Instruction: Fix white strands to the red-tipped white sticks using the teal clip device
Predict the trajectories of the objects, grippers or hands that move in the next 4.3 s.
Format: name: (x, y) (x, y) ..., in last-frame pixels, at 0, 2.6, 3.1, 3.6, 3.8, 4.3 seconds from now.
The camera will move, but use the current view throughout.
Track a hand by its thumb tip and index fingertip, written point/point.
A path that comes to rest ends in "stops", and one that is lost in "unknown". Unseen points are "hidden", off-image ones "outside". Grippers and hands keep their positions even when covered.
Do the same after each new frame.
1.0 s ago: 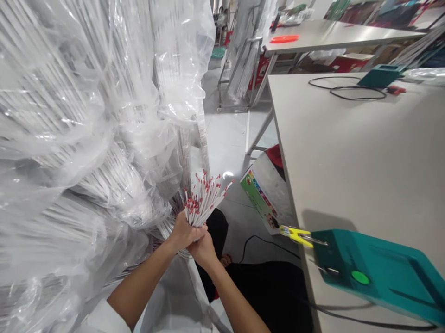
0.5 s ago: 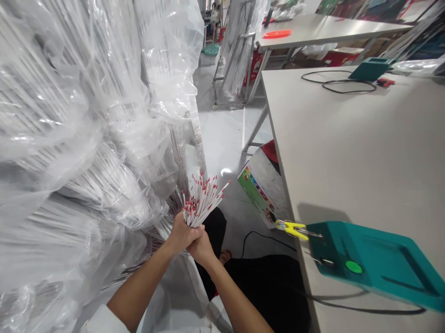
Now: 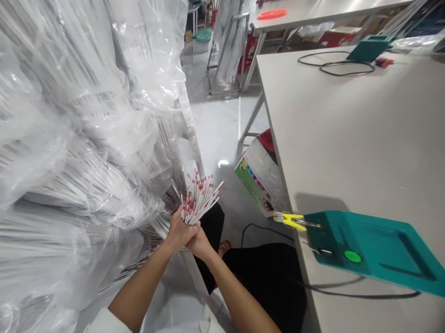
bundle of red-tipped white strands: (193, 207) hidden (173, 203) (175, 213) (169, 214) (172, 210)
right hand: (177, 227)/(174, 220) (189, 228)/(187, 221) (189, 227)/(187, 219) (190, 215)/(189, 204) (174, 226)/(176, 203) (177, 221)/(174, 219)

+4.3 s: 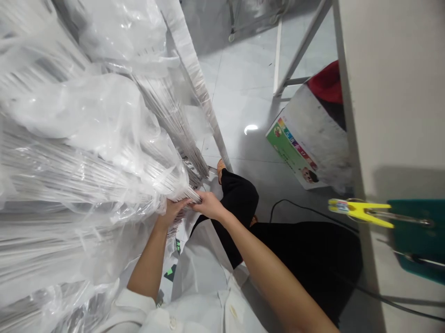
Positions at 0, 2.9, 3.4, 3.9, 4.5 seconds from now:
bundle of red-tipped white strands: (186, 194) hidden (265, 186) (280, 179) (278, 182)

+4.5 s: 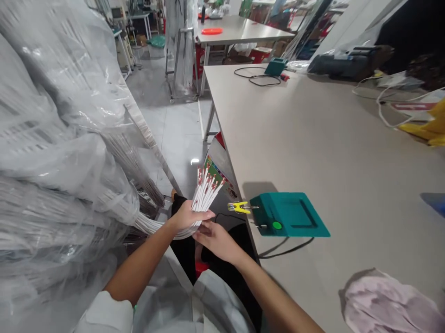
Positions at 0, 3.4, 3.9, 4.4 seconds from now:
bundle of red-tipped white strands: (202, 200) hidden hidden (247, 220)
clear plastic cover: (73, 171) outside (16, 131) (16, 131)
left hand: (213, 216)/(213, 215) outside unknown

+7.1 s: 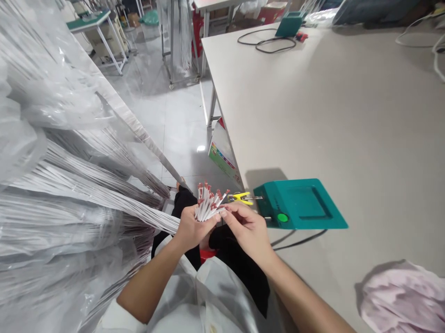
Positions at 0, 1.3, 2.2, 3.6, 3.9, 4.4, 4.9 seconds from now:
bundle of red-tipped white strands: (206, 209) (202, 214) (201, 211) (190, 214) (190, 213) (192, 215) (194, 216)
left hand: (221, 216)/(220, 215) (215, 232)/(213, 232) (216, 227)/(216, 227) (210, 220)/(212, 225) (210, 221)/(211, 228) (212, 224)/(212, 231) (212, 224)/(211, 230)
right hand: (224, 211)/(220, 211) (221, 223)/(216, 221) (230, 217)/(223, 214) (218, 214)/(211, 216) (223, 220)/(214, 218) (223, 214)/(217, 216) (222, 221)/(213, 218)

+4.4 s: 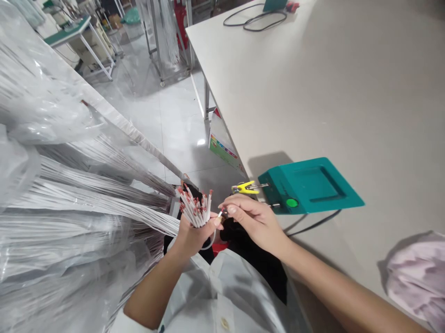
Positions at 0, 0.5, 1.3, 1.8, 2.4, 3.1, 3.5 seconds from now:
bundle of red-tipped white strands: (197, 213) (199, 213) (206, 213) (205, 207) (213, 189) (217, 186) (210, 190)
left hand: (219, 219)/(219, 226) (218, 219)/(218, 225) (221, 217)/(222, 219) (222, 212)/(222, 203) (230, 200)/(228, 187) (233, 194)/(229, 183) (231, 196)/(226, 184)
right hand: (228, 208)/(222, 210) (228, 215)/(219, 213) (227, 211)/(228, 217) (246, 205)/(242, 204) (254, 190)/(252, 192) (255, 186)/(258, 190) (252, 191)/(247, 182)

